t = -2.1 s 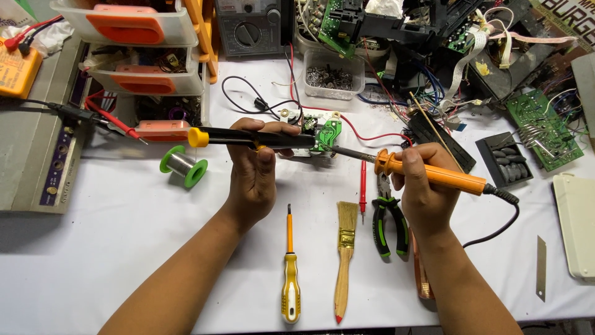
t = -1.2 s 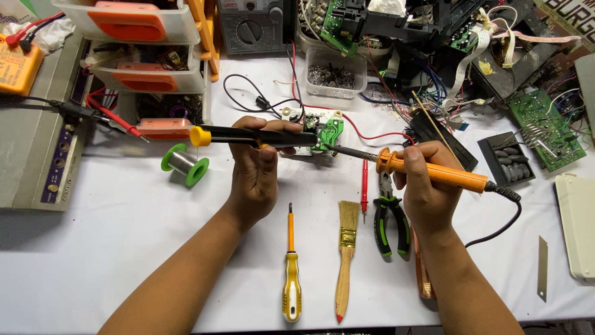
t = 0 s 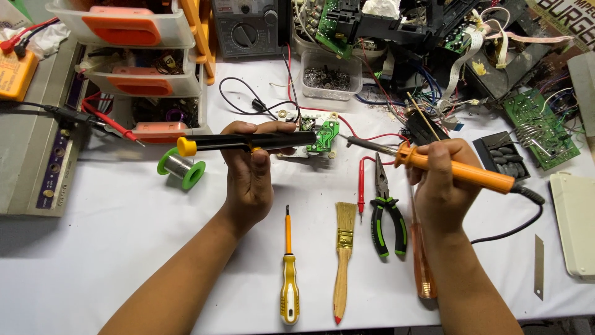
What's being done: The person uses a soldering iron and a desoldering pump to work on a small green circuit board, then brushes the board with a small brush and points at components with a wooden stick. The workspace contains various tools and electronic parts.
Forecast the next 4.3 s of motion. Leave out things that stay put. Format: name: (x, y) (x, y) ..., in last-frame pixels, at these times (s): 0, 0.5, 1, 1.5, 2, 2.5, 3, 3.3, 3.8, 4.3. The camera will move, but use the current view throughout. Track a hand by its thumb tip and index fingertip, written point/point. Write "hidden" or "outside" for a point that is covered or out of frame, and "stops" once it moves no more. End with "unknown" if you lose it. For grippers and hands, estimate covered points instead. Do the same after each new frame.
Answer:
orange soldering iron: (437, 165) (535, 109) (468, 143) (445, 154) (438, 153) (420, 159) (417, 161) (410, 168) (404, 182) (404, 177)
black and yellow desoldering pump: (249, 141) (255, 145) (260, 146) (265, 150) (262, 144) stops
left hand: (260, 152)/(259, 126) (264, 156)/(263, 139) (266, 161)/(268, 134) (273, 162)/(273, 141) (274, 154)/(267, 127) stops
right hand: (440, 141)/(421, 154) (529, 99)/(539, 96) (470, 129)/(455, 133) (438, 142)/(425, 146) (426, 142)/(415, 142) (407, 149)/(400, 147) (405, 151)/(399, 148) (400, 157)/(396, 154) (384, 171)/(389, 165) (389, 170)/(391, 162)

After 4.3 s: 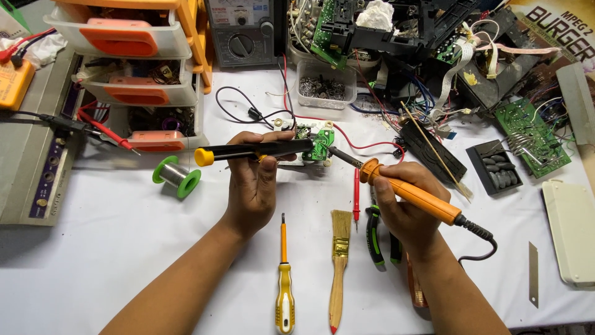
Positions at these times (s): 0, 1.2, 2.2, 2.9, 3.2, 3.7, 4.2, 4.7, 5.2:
orange soldering iron: (398, 186) (395, 188) (398, 185) (416, 185) (426, 177) (425, 167) (424, 167) (426, 160) (423, 156)
right hand: (383, 179)/(385, 171) (376, 177)/(379, 172) (382, 176)/(385, 170) (400, 171)/(400, 168) (414, 164)/(408, 166) (414, 157)/(406, 158) (413, 157)/(406, 157) (417, 152)/(409, 153) (415, 148)/(407, 150)

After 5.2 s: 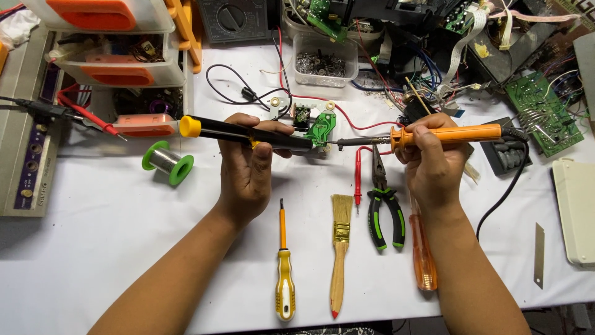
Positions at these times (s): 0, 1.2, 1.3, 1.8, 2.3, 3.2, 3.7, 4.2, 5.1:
orange soldering iron: (430, 136) (428, 133) (429, 132) (429, 132) (424, 132) (423, 129) stops

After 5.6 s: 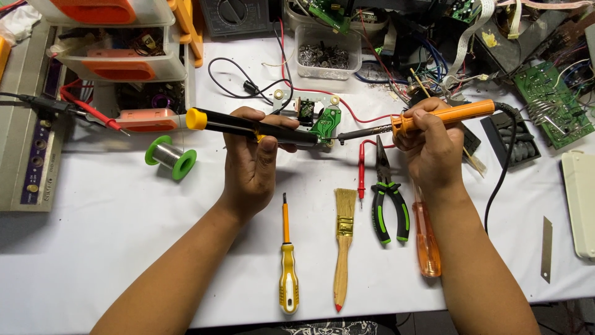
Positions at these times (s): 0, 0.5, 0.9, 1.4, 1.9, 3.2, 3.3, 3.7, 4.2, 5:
orange soldering iron: (429, 118) (430, 118) (432, 118) (432, 118) (434, 118) (435, 118) (439, 117) (443, 119) (460, 116) (467, 58)
black and yellow desoldering pump: (254, 129) (255, 129) (255, 129) (256, 129) (256, 129) (253, 128) (254, 128) (254, 128) (227, 123) (181, 121)
left hand: (268, 139)/(266, 120) (268, 139)/(266, 119) (268, 139)/(266, 119) (269, 138)/(266, 119) (266, 138)/(265, 120) (266, 138)/(265, 119) (265, 139)/(264, 120) (265, 140)/(264, 119) (243, 135)/(238, 111) (198, 130)/(190, 108)
right hand: (418, 112)/(409, 115) (419, 112)/(410, 115) (420, 112)/(411, 115) (421, 111)/(412, 115) (421, 111)/(413, 115) (424, 111)/(417, 113) (428, 109)/(420, 114) (433, 112)/(424, 114) (450, 105)/(440, 105) (437, 47)/(439, 45)

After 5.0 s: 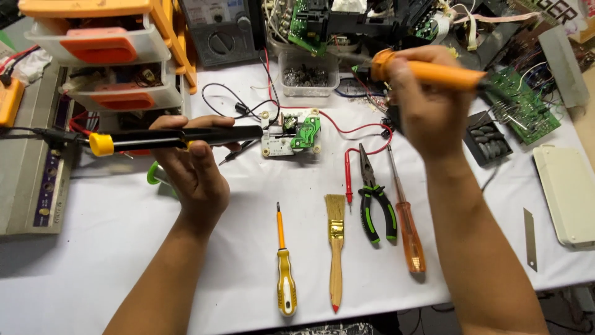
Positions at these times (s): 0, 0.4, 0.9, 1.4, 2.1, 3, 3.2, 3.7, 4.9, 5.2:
orange soldering iron: (414, 71) outside outside (581, 119) (560, 131) stops
black and yellow desoldering pump: (181, 138) (188, 140) (193, 139) (187, 138) (175, 117) (231, 220) (234, 216) (250, 214) stops
wooden-handled brush: (336, 249) (336, 249) (336, 249) (336, 249) (336, 249) (336, 249) (338, 250) (352, 211) (362, 171) (358, 172)
left hand: (196, 145)/(188, 127) (201, 150)/(193, 128) (204, 145)/(194, 129) (203, 148)/(196, 130) (196, 126)/(186, 104) (220, 229)/(238, 224) (219, 233)/(244, 223) (239, 195)/(256, 179) (281, 159)/(284, 103) (282, 160)/(284, 106)
right hand: (397, 63)/(399, 61) outside outside (591, 107)/(592, 116) (566, 179)/(563, 185) (380, 207)/(366, 200) (351, 241)/(337, 239) (352, 216)/(344, 192) (345, 183)/(346, 173) (339, 183)/(341, 169)

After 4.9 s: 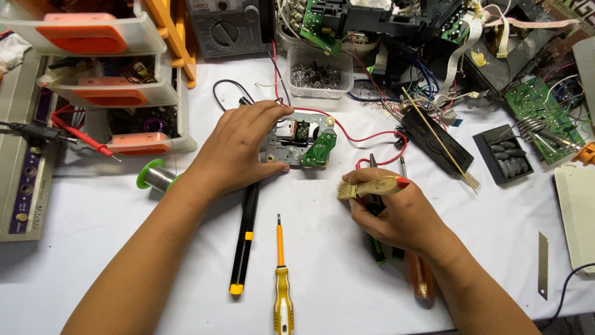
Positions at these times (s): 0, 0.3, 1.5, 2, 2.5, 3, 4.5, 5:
wooden-handled brush: (370, 188) (366, 188) (355, 197) (348, 202) (359, 201) (346, 206) (366, 207) (362, 200)
right hand: (351, 200)/(352, 189) (345, 200)/(347, 185) (329, 188)/(322, 180) (324, 202)/(319, 189) (324, 193)/(323, 184) (324, 201)/(321, 194) (332, 195)/(333, 191) (328, 200)/(331, 192)

